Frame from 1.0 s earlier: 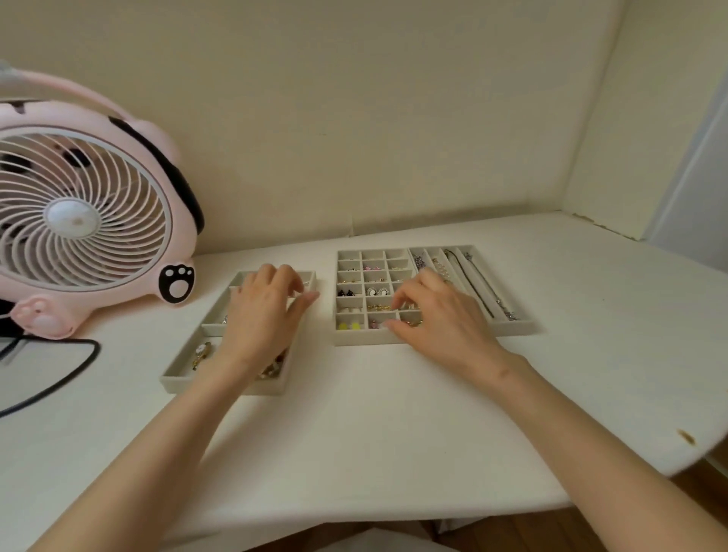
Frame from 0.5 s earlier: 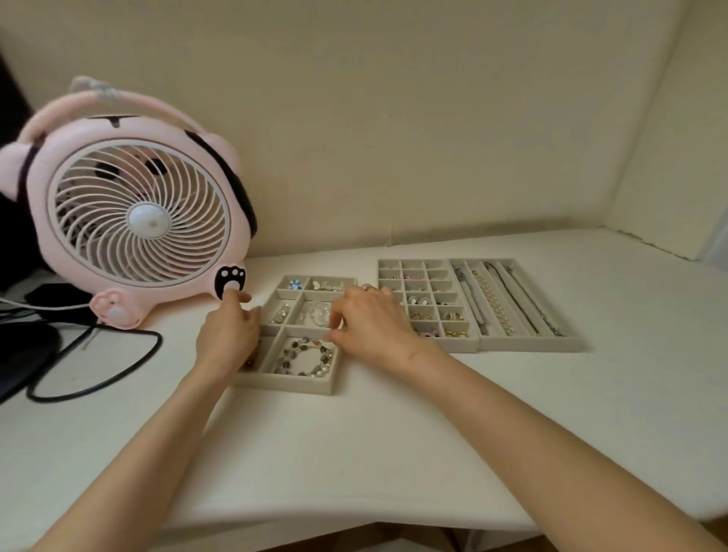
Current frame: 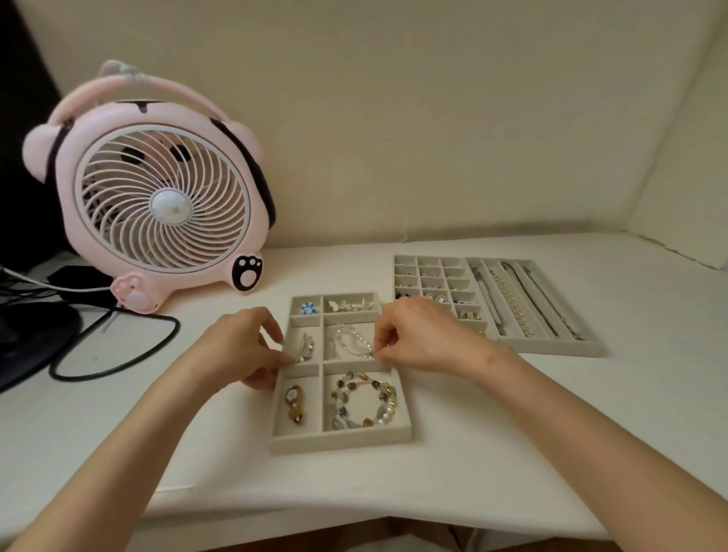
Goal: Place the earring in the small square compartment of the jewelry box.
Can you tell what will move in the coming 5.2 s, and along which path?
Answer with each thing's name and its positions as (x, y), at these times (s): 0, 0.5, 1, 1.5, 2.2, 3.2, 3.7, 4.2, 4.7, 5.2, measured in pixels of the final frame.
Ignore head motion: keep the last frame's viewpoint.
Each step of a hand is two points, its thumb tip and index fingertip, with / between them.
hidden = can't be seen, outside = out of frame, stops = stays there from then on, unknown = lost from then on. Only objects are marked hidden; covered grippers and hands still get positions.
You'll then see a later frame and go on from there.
small six-compartment jewelry tray: (338, 366) (344, 381) stops
multicolored bead and pearl bracelet: (363, 402) (363, 402) (363, 402) (363, 402) (363, 402) (363, 402) (363, 402) (367, 416) stops
left hand: (294, 357)/(282, 343) (331, 306)/(327, 302) (309, 329)/(351, 346) (320, 336)/(364, 347) (338, 333)/(350, 342) (338, 335)/(351, 347) (354, 335)/(363, 339) (330, 378)/(362, 397) (325, 379)/(352, 399) (317, 341)/(334, 337)
right hand: (374, 353)/(371, 352) (369, 316)/(365, 316) (381, 331)/(356, 347) (382, 330)/(361, 344) (351, 364)/(361, 351) (379, 329)/(363, 342) (371, 357)/(363, 360) (404, 374)/(368, 403) (413, 386)/(377, 417) (392, 378)/(369, 381)

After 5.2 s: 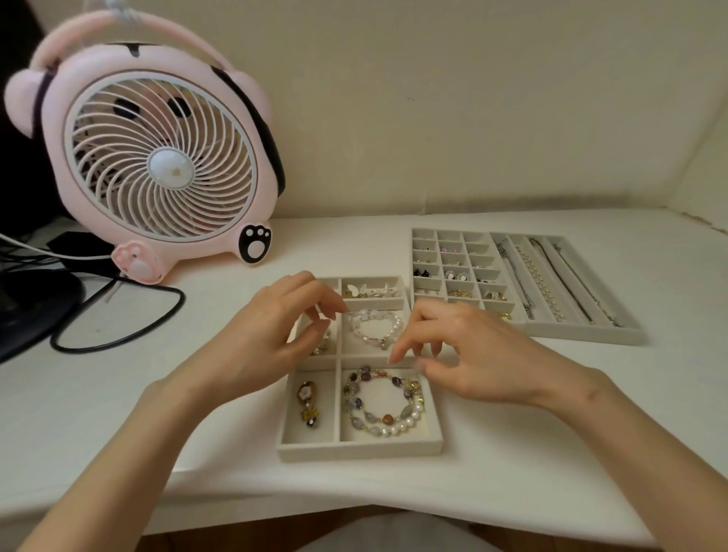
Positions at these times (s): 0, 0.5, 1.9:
small six-compartment jewelry tray: (358, 362) (356, 363) (377, 268)
left hand: (330, 320)/(349, 315) (333, 486)/(301, 334) (371, 308)/(337, 272)
right hand: (410, 362)/(385, 365) (434, 444)/(423, 371) (569, 326)/(608, 275)

